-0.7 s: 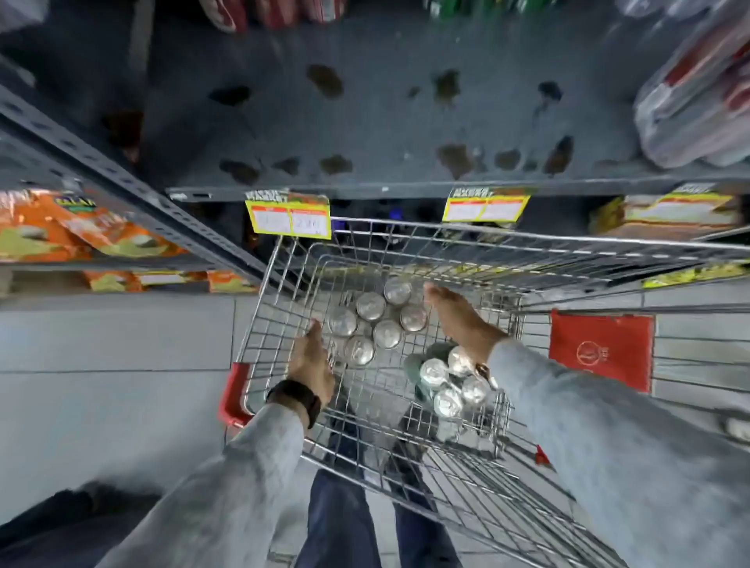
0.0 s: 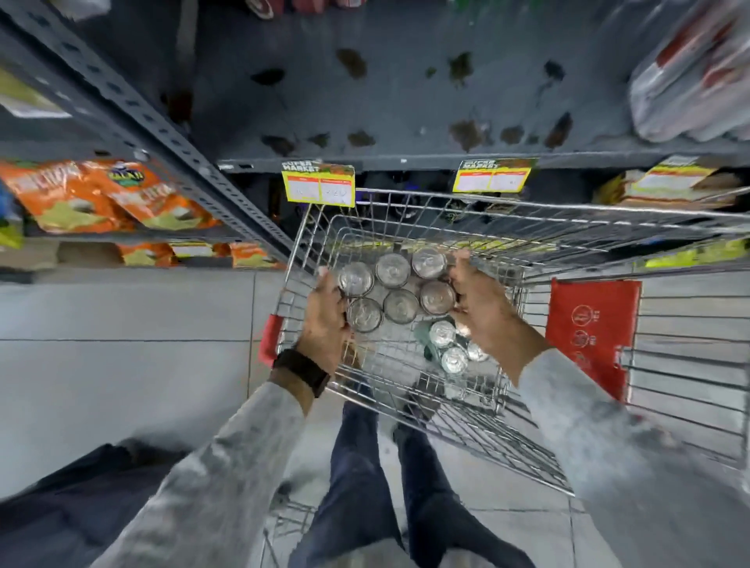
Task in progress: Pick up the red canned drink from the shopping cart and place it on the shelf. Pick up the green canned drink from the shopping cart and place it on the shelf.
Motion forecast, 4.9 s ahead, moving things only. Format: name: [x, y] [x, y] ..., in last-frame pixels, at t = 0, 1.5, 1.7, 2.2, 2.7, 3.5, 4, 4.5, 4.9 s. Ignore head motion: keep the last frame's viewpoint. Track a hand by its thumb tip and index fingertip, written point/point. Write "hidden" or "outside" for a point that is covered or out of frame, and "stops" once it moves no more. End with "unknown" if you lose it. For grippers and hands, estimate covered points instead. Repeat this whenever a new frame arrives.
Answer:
six-pack of red Coca-Cola cans: [396, 290] [296, 61] stops
six-pack of green cans: [455, 345] [455, 345] [455, 345] [473, 335] [521, 322] outside [557, 13] [565, 33] [565, 37]
left hand: [321, 264]/[336, 276] [295, 202]/[309, 231] [388, 285]/[393, 302] [414, 306]/[423, 329] [453, 273]/[449, 296] outside [540, 79]/[466, 15] [513, 62]/[470, 9] [522, 58]/[480, 6]
right hand: [459, 251]/[437, 275] [467, 134]/[454, 137] [508, 259]/[499, 266] [506, 298]/[499, 312] [575, 297]/[555, 299] outside [613, 7]/outside [628, 31]/[641, 1] [629, 23]/outside

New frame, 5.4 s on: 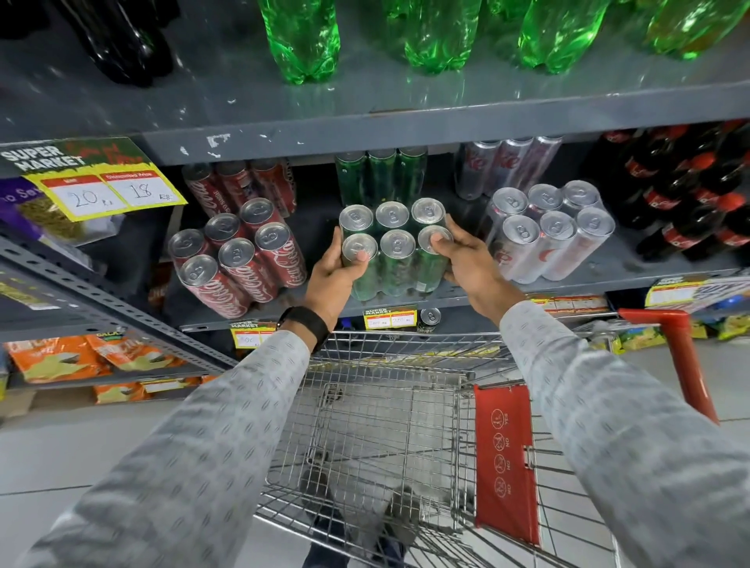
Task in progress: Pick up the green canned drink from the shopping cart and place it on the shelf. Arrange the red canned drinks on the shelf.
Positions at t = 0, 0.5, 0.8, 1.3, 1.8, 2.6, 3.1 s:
left hand: [370, 263]/[343, 232] [311, 264]/[304, 240] [180, 272]/[169, 257] [190, 268]/[196, 255] [182, 267]/[195, 254] [180, 274]/[191, 263] [181, 276]/[194, 265]
right hand: [430, 238]/[442, 218] [425, 204]/[446, 183] [269, 221]/[285, 200] [254, 252]/[272, 245] [244, 262]/[269, 249] [248, 262]/[272, 247] [240, 263]/[270, 250]

